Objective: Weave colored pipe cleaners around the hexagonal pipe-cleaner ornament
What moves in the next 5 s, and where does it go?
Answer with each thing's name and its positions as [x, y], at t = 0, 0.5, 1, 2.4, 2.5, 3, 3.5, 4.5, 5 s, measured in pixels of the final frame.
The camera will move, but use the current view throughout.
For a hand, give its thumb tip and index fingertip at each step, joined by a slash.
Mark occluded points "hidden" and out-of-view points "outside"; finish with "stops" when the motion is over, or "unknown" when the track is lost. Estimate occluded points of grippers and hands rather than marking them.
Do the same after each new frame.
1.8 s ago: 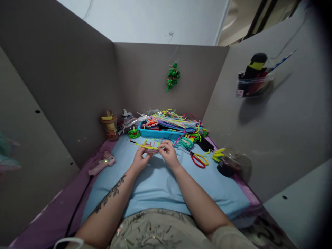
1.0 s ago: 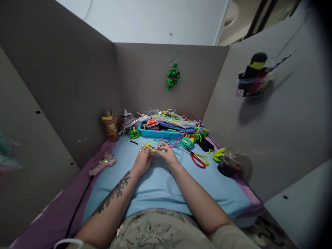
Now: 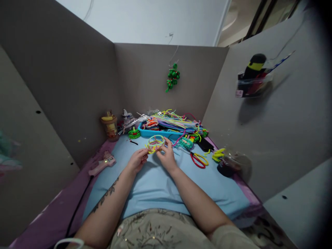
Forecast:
left hand: [150, 150]/[150, 152] [150, 149]/[148, 153] [152, 151]/[146, 144] [153, 155]/[156, 153] [153, 154]/[155, 152] [154, 154]/[156, 151] [153, 153]/[153, 152] [153, 154]/[155, 154] [154, 154]/[153, 155]

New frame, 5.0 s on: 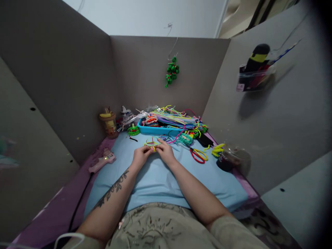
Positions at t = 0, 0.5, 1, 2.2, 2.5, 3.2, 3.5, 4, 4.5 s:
right hand: [156, 149]/[154, 149] [160, 146]/[157, 145] [161, 142]/[157, 146] [155, 149]/[154, 150] [156, 147]/[154, 148] [157, 147]/[154, 148] [157, 147]/[155, 148] [155, 148]/[156, 149] [158, 148]/[159, 150]

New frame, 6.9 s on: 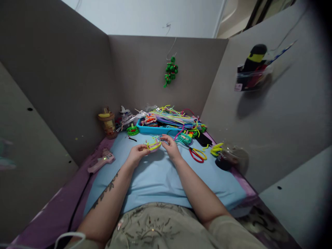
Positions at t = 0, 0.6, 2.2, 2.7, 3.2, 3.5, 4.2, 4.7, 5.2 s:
left hand: [151, 150]/[149, 149] [151, 150]/[148, 148] [155, 150]/[145, 136] [146, 142]/[145, 140] [155, 152]/[142, 138] [152, 150]/[143, 137] [153, 154]/[148, 139] [152, 157]/[152, 141] [154, 157]/[151, 140]

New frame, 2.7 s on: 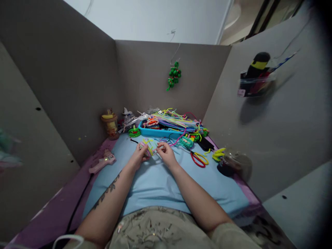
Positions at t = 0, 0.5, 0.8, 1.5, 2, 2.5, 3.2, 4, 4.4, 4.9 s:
left hand: [148, 144]/[146, 142] [156, 154]/[144, 140] [154, 152]/[145, 139] [154, 156]/[149, 142] [153, 159]/[154, 143] [155, 160]/[153, 142] [156, 161]/[154, 143] [154, 158]/[154, 142] stops
right hand: [156, 149]/[157, 148] [157, 150]/[160, 149] [155, 152]/[158, 150] [155, 150]/[152, 147] [156, 153]/[155, 154] [158, 156]/[155, 154] [157, 155]/[154, 155] [155, 152]/[156, 153] [158, 149]/[157, 149] [158, 149]/[158, 152]

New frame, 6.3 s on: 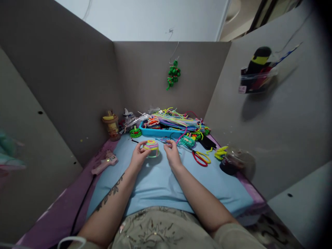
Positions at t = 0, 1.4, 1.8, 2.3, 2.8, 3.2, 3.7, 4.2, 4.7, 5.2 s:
multicolored woven pipe-cleaner ornament: [151, 148] [150, 143] [152, 142] [157, 144] [158, 135] [148, 135] [142, 139] [146, 136] [145, 136] [148, 135]
left hand: [152, 149]/[148, 142] [151, 150]/[144, 144] [151, 148]/[144, 140] [152, 149]/[147, 141] [154, 134]/[153, 130] [143, 132]/[144, 130] [133, 136]/[140, 134] [138, 132]/[145, 131] stops
right hand: [164, 145]/[165, 143] [153, 154]/[148, 154] [152, 152]/[150, 151] [166, 140]/[167, 139] [159, 141]/[159, 134] [162, 127]/[162, 122] [162, 113]/[161, 113] [163, 113]/[161, 112] [159, 116]/[159, 117] [162, 108]/[162, 110]

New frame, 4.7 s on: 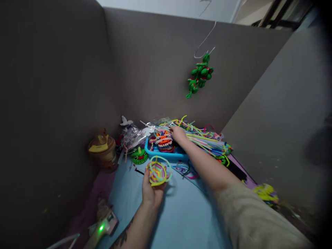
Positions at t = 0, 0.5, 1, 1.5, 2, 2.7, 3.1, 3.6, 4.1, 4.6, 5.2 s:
multicolored woven pipe-cleaner ornament: [158, 172] [163, 172] [163, 172] [168, 174] [176, 162] [174, 168] [174, 171] [166, 169] [160, 166] stops
light green pipe cleaner: hidden [171, 124] [188, 143] [183, 174] [197, 160] [195, 160] [194, 160] [186, 167] [179, 174] [182, 178] [182, 170]
left hand: [149, 168]/[153, 163] [150, 168]/[157, 163] [161, 172]/[151, 160] [174, 184]/[157, 161] [165, 173]/[158, 165] [168, 174]/[162, 167] [170, 177]/[162, 166] [163, 174]/[159, 170] [164, 177]/[160, 172] [164, 178]/[160, 171] [162, 175]/[155, 167]
right hand: [172, 131]/[170, 132] [178, 123]/[176, 124] [197, 145]/[192, 142] [174, 179]/[173, 178] [185, 168]/[187, 169] [185, 169]/[187, 172] [186, 170]/[188, 174] unknown

